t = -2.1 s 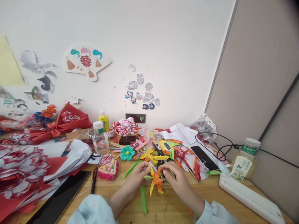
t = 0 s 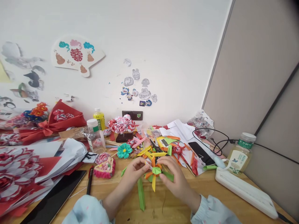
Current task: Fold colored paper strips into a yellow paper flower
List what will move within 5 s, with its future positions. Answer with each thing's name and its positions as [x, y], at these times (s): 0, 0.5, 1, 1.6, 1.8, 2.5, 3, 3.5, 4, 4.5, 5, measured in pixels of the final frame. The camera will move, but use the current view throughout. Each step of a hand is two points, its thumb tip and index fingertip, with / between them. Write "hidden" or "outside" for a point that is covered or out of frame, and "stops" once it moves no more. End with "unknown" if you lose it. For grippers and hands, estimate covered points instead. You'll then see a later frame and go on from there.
orange, yellow and green paper strip flower: [156, 171] [155, 172] [152, 179] [151, 178] [151, 176] [152, 178] [152, 171] [154, 175] [154, 177] [151, 171] [156, 173]
left hand: [151, 165]/[148, 167] [146, 161]/[150, 161] [155, 168]/[153, 172] [154, 167]/[149, 171] [153, 164]/[150, 168] [154, 165]/[152, 170] [147, 166]/[147, 165] [152, 166]/[151, 162] [152, 169]/[150, 169] [149, 162]/[151, 160] [155, 169]/[154, 166]
right hand: [161, 173]/[158, 166] [158, 170]/[156, 166] [153, 180]/[150, 175] [153, 183]/[148, 176] [154, 181]/[149, 169] [151, 184]/[149, 176] [158, 175]/[156, 161] [155, 179]/[153, 170] [158, 182]/[151, 174] [155, 180]/[153, 164] [157, 172]/[156, 165]

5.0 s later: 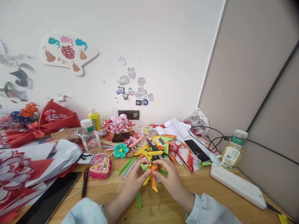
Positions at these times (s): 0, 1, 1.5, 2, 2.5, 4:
orange, yellow and green paper strip flower: [152, 172] [154, 171] [155, 175] [152, 180] [151, 178] [151, 186]
left hand: [151, 168]/[150, 165] [151, 171]/[148, 169] [153, 170]/[150, 167] [154, 172]/[151, 174] [152, 172]/[150, 172] [152, 176]/[149, 177]
right hand: [154, 171]/[153, 164] [159, 162]/[158, 160] [157, 165]/[157, 162] [154, 171]/[150, 168] [155, 171]/[153, 170] [153, 177]/[155, 179]

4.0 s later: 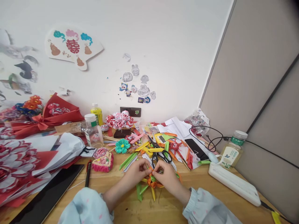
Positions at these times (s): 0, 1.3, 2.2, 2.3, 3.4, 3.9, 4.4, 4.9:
left hand: [153, 171]/[150, 171] [151, 176]/[149, 176] [153, 170]/[150, 171] [153, 168]/[149, 172] [153, 168]/[146, 170] [151, 168]/[146, 170] [154, 168]/[147, 171] [152, 161]/[146, 165]
right hand: [154, 172]/[155, 173] [155, 175]/[153, 175] [153, 175]/[150, 175] [152, 175]/[149, 176] [155, 177]/[146, 180] [156, 177]/[146, 179] [155, 177]/[145, 181] [159, 169]/[149, 168]

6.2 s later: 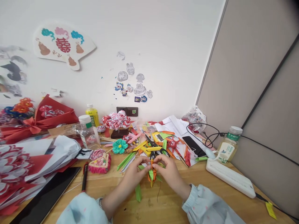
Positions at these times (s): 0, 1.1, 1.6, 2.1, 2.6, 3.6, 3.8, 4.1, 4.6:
orange, yellow and green paper strip flower: [151, 172] [151, 183] [151, 183] [151, 184] [152, 183] [150, 186] [150, 183] stops
left hand: [152, 166]/[151, 164] [153, 175]/[150, 174] [149, 174]/[148, 175] [150, 176]/[147, 177] [154, 177]/[150, 176] [152, 173]/[151, 172] [153, 172]/[147, 173] [153, 171]/[146, 171] [151, 169]/[145, 170]
right hand: [153, 165]/[154, 164] [149, 175]/[152, 172] [151, 175]/[152, 173] [151, 175]/[151, 175] [150, 175]/[151, 173] [151, 176]/[150, 178] [152, 175]/[151, 178] [151, 174]/[150, 181] [151, 173]/[148, 176]

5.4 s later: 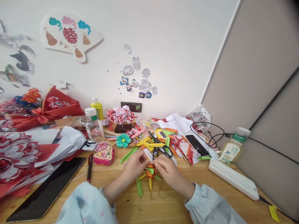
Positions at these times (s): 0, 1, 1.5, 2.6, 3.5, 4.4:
orange, yellow and green paper strip flower: [150, 172] [150, 174] [150, 174] [156, 158] [155, 167] [153, 169]
left hand: [150, 161]/[147, 163] [149, 161]/[148, 164] [148, 161]/[147, 165] [151, 153]/[148, 157] [152, 162]/[155, 158] [153, 161]/[154, 162]
right hand: [154, 163]/[150, 168] [152, 167]/[149, 173] [149, 172]/[147, 173] [161, 153]/[160, 149] [157, 159]/[157, 157] [155, 163]/[156, 160]

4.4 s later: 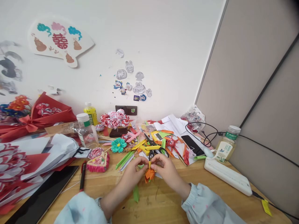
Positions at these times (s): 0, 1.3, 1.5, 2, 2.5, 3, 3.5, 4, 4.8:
right hand: [151, 166]/[152, 163] [151, 163]/[152, 162] [151, 164]/[151, 162] [148, 167]/[149, 166] [151, 163]/[152, 163] [154, 158]/[155, 159] [157, 158]/[156, 159] [152, 165]/[152, 164] [153, 165]/[152, 164]

